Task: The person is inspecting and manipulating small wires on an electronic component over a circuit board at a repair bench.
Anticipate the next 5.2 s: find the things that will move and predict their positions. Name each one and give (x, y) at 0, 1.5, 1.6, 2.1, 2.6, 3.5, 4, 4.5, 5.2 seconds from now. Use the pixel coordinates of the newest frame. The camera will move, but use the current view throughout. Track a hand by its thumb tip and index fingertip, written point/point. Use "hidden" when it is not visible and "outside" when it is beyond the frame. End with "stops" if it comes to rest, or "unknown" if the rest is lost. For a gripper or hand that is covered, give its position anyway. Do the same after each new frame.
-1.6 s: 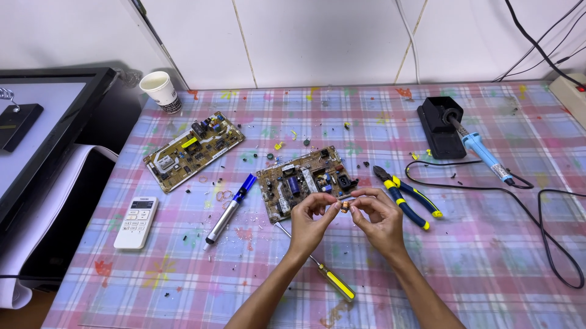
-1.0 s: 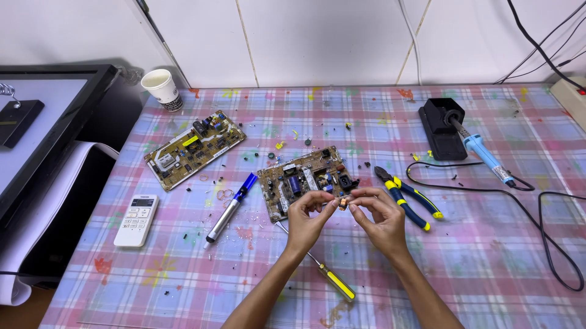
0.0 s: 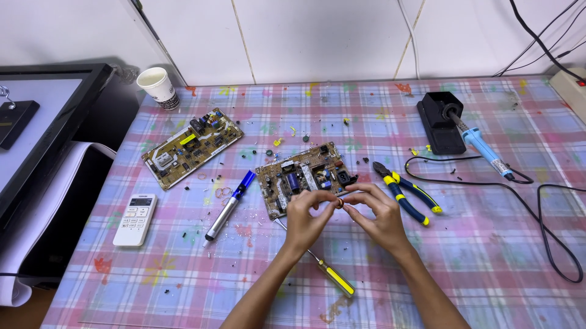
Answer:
right hand: (346, 204)/(344, 202) (347, 206)/(347, 204) (346, 205)/(347, 204) (346, 205)/(346, 205) (348, 203)/(347, 203) (349, 199)/(347, 197) (343, 207)/(344, 203) (343, 206)/(341, 199) (343, 215)/(344, 214)

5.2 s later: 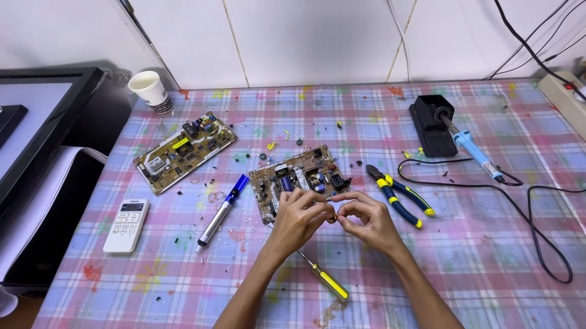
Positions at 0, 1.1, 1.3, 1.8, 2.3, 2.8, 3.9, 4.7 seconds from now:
small copper wire coil: (331, 218) (333, 217) (333, 216) (327, 214) (334, 222) (331, 213) (333, 217) (323, 210)
left hand: (331, 213)/(332, 211) (331, 214)/(330, 213) (330, 212)/(329, 211) (325, 211)/(326, 208) (331, 218)/(327, 218) (327, 211)/(325, 210) (329, 214)/(326, 212) (319, 209)/(316, 207)
right hand: (337, 218)/(338, 218) (340, 217)/(341, 220) (339, 214)/(340, 217) (335, 213)/(332, 209) (337, 221)/(340, 223) (337, 211)/(338, 214) (338, 213)/(340, 213) (330, 211)/(329, 204)

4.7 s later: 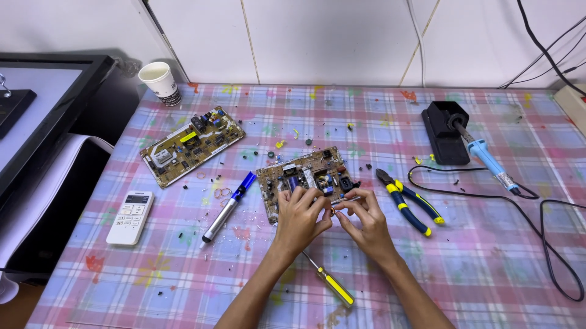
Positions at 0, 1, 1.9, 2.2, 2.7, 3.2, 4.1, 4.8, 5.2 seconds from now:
small copper wire coil: (331, 212) (337, 215) (337, 216) (335, 216) (332, 210) (328, 209) (328, 205) (331, 208) (364, 186)
left hand: (327, 211)/(324, 209) (332, 215)/(329, 213) (331, 211)/(330, 219) (330, 215)/(325, 213) (327, 209)/(325, 208) (323, 205)/(321, 205) (322, 204)/(321, 204) (327, 201)/(326, 201) (324, 199)/(324, 198)
right hand: (338, 213)/(337, 206) (343, 213)/(344, 215) (340, 219)/(342, 218) (342, 218)/(346, 219) (344, 210)/(344, 203) (354, 205)/(347, 216) (347, 215)/(344, 200) (341, 215)/(339, 211) (361, 201)/(359, 196)

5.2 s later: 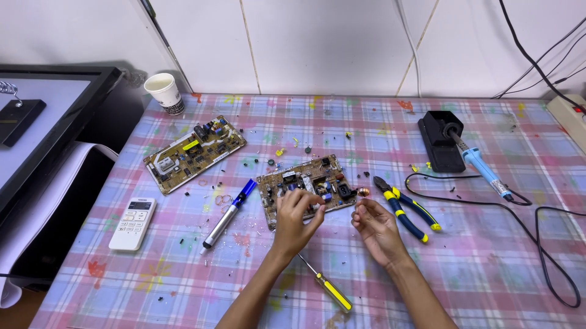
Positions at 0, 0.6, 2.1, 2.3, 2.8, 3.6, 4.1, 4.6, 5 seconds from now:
small copper wire coil: (363, 192) (337, 206) (332, 207) (332, 206) (334, 212) (334, 213) (339, 214) stops
left hand: (324, 205)/(324, 204) (339, 214)/(331, 208) (335, 214)/(323, 194) (337, 215)/(323, 188) (339, 218)/(326, 196) (341, 219)/(329, 199) (341, 224)/(331, 199) (342, 221)/(328, 197) (344, 223)/(329, 203)
right hand: (360, 207)/(358, 202) (344, 217)/(345, 212) (344, 215)/(344, 211) (346, 212)/(343, 210) (342, 221)/(343, 216) (343, 220)/(343, 216) (344, 220)/(341, 218) (345, 220)/(343, 219) (345, 222)/(345, 220)

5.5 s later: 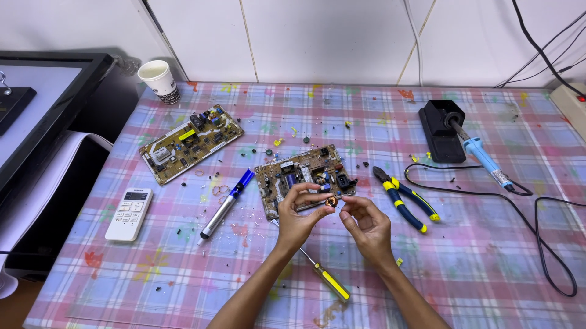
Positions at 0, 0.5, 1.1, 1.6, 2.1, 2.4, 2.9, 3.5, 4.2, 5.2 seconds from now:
left hand: (338, 208)/(321, 188) (338, 205)/(323, 188) (335, 202)/(323, 187) (339, 207)/(326, 190) (333, 204)/(323, 189) (334, 204)/(328, 189) (337, 207)/(331, 197) (334, 213)/(334, 202) (335, 211)/(335, 200) (329, 202)/(329, 196)
right hand: (342, 213)/(343, 200) (342, 209)/(342, 205) (337, 210)/(336, 207) (335, 211)/(337, 208) (335, 212)/(335, 207) (339, 211)/(340, 211) (339, 208)/(338, 206) (346, 206)/(342, 207) (351, 204)/(347, 209) (368, 202)/(356, 188)

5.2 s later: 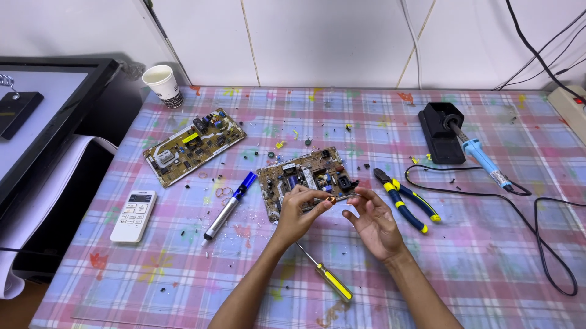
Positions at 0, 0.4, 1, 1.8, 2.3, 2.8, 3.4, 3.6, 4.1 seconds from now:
small copper wire coil: (331, 199) (313, 187) (325, 196) (320, 190) (313, 188) (332, 195) (331, 200) (329, 200) (334, 198)
left hand: (331, 203)/(330, 197) (315, 191)/(312, 187) (330, 201)/(325, 193) (321, 193)/(318, 190) (316, 192)/(311, 187) (329, 202)/(329, 192) (331, 204)/(325, 195) (330, 203)/(322, 196) (333, 203)/(330, 197)
right hand: (369, 203)/(357, 190) (371, 194)/(361, 191) (345, 205)/(339, 201) (353, 202)/(350, 201) (356, 199)/(354, 189) (351, 207)/(347, 201) (340, 212)/(338, 208) (336, 214)/(335, 212) (346, 208)/(344, 206)

